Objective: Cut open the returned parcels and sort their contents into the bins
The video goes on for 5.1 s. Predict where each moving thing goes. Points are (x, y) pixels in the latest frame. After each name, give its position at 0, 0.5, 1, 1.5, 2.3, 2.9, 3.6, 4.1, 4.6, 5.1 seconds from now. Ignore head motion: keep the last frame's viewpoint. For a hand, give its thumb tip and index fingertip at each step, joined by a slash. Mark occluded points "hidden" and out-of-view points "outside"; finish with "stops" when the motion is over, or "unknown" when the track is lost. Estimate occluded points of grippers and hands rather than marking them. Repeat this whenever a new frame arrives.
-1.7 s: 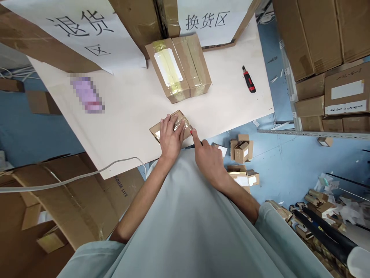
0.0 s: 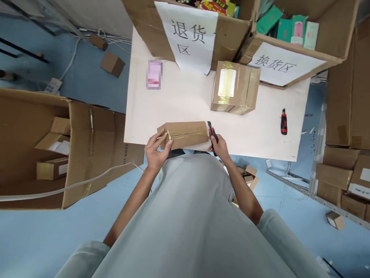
small taped cardboard parcel: (184, 134) (205, 132) (205, 131) (201, 131) (206, 131) (194, 131) (204, 126) stops
red and black utility knife: (213, 135) (231, 133) (198, 134) (197, 132) (234, 132) (221, 130) (210, 140) (195, 139) (193, 140) (192, 137)
left hand: (171, 140)/(169, 132) (189, 135)/(187, 126) (191, 135)/(190, 127) (191, 134)/(190, 126) (191, 134)/(189, 127) (176, 136)/(175, 129) (194, 121)/(192, 118) (195, 123)/(192, 120) (193, 124)/(193, 122) (192, 124)/(194, 121)
right hand: (212, 133)/(211, 137) (230, 136)/(229, 136) (204, 137)/(199, 129) (207, 132)/(200, 129) (236, 135)/(233, 132) (218, 134)/(217, 131) (210, 144)/(209, 132) (196, 145)/(198, 132) (194, 154)/(196, 134) (197, 155)/(195, 135)

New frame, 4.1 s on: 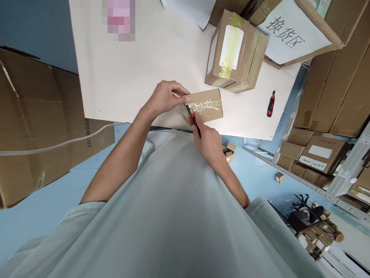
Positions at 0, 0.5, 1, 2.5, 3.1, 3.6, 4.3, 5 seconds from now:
small taped cardboard parcel: (202, 107) (201, 108) (203, 107) (203, 104) (203, 105) (202, 103) (191, 109) (191, 105)
red and black utility knife: (193, 120) (189, 120) (189, 117) (228, 110) (228, 110) (229, 107) (229, 109) (221, 111)
left hand: (193, 100)/(188, 95) (190, 100)/(190, 98) (188, 101)/(191, 97) (219, 107)/(221, 103) (218, 108)/(219, 105) (218, 107)/(220, 104) (196, 116)/(198, 105) (169, 108)/(160, 93)
right hand: (195, 127)/(195, 112) (193, 137)/(194, 114) (196, 138)/(193, 115) (223, 121)/(229, 103) (225, 123)/(227, 102) (222, 121)/(226, 99) (224, 114)/(222, 114) (217, 114)/(215, 116)

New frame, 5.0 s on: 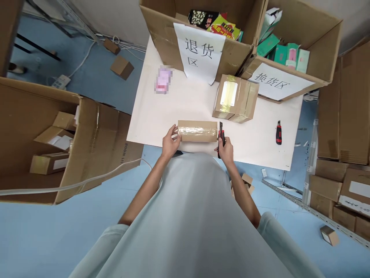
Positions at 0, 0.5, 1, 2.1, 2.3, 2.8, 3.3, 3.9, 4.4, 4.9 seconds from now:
small taped cardboard parcel: (198, 131) (197, 131) (194, 136) (192, 131) (193, 132) (200, 136) (206, 143) (201, 143) (163, 194) (163, 194)
red and black utility knife: (221, 135) (229, 138) (229, 145) stops
white foam wrapping bag: hidden hidden hidden (198, 129) (198, 129) (198, 129) (202, 132) (201, 127) (204, 122) (206, 132)
yellow and green children's booklet: hidden hidden hidden hidden hidden hidden hidden (186, 121) (193, 126) (201, 132)
left hand: (181, 133)/(176, 123) (184, 132)/(181, 120) (186, 138)/(192, 131) (189, 144)/(190, 141) (194, 149)/(191, 141) (194, 149)/(192, 139) (206, 138)/(199, 135) (185, 123)/(179, 127) unknown
right hand: (219, 138)/(219, 140) (229, 140)/(228, 138) (208, 132)/(206, 125) (214, 116)/(214, 113) (204, 125)/(204, 127) (207, 136)/(207, 133) (206, 149)/(214, 135) (204, 140)/(215, 126) (232, 111)/(228, 113) (235, 114)/(240, 108)

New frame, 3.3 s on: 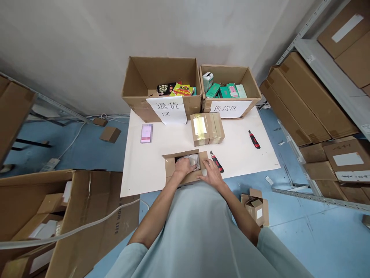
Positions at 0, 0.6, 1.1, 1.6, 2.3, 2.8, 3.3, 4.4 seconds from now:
white foam wrapping bag: (191, 162) (185, 158) (185, 153) (188, 160) (183, 174) (173, 170) (168, 176) (168, 169)
yellow and green children's booklet: hidden (171, 158) (176, 159) (182, 161) (181, 156) (196, 152) (192, 141) (188, 137)
left hand: (195, 166)/(189, 166) (170, 159)/(167, 164) unknown
right hand: (198, 175)/(200, 160) (192, 168)/(197, 153) (201, 138)/(201, 140) (206, 139)/(209, 133) (184, 156)/(187, 154) (199, 151)/(205, 152) (195, 141)/(201, 140) (194, 137)/(188, 138)

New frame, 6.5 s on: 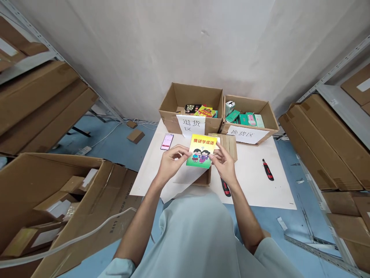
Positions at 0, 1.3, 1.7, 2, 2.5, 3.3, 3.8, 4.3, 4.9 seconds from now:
small taped cardboard parcel: (202, 178) (202, 178) (202, 178) (202, 178) (202, 178) (202, 178) (202, 178) (202, 178) (190, 176)
white foam wrapping bag: (182, 181) (182, 181) (182, 181) (182, 181) (192, 166) (197, 150) (201, 159) (198, 171) (197, 175)
yellow and green children's booklet: (201, 151) (199, 161) (199, 159) (207, 107) stops
left hand: (192, 154)/(189, 157) (185, 145)/(190, 155) (191, 153)/(191, 152) (183, 112)/(182, 103) (178, 167)/(180, 160) (201, 149)/(200, 144) (202, 157)/(201, 153) (195, 175)/(196, 177) (180, 173)/(176, 170)
right hand: (210, 154)/(210, 144) (210, 151)/(205, 156) (198, 155)/(199, 155) (204, 118)/(205, 114) (211, 156)/(213, 150) (197, 152)/(198, 152) (204, 163)/(207, 148) (202, 172)/(198, 173) (212, 172)/(213, 174)

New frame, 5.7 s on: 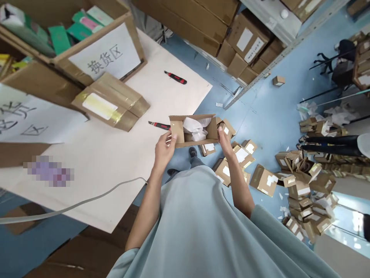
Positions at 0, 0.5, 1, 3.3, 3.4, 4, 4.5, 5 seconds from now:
small taped cardboard parcel: (194, 130) (233, 133) hidden hidden hidden hidden hidden hidden
cardboard parcel with white labels and yellow tape: (103, 109) (103, 109) (103, 109) (112, 130) (114, 134) (121, 165) (127, 164) (129, 161)
left hand: (176, 135)/(174, 131) (220, 130)/(216, 129) (198, 118)/(194, 121) (119, 156)/(111, 154) (119, 156)/(112, 154) (118, 183)/(109, 181) (108, 181)/(105, 180) (127, 185)/(125, 181)

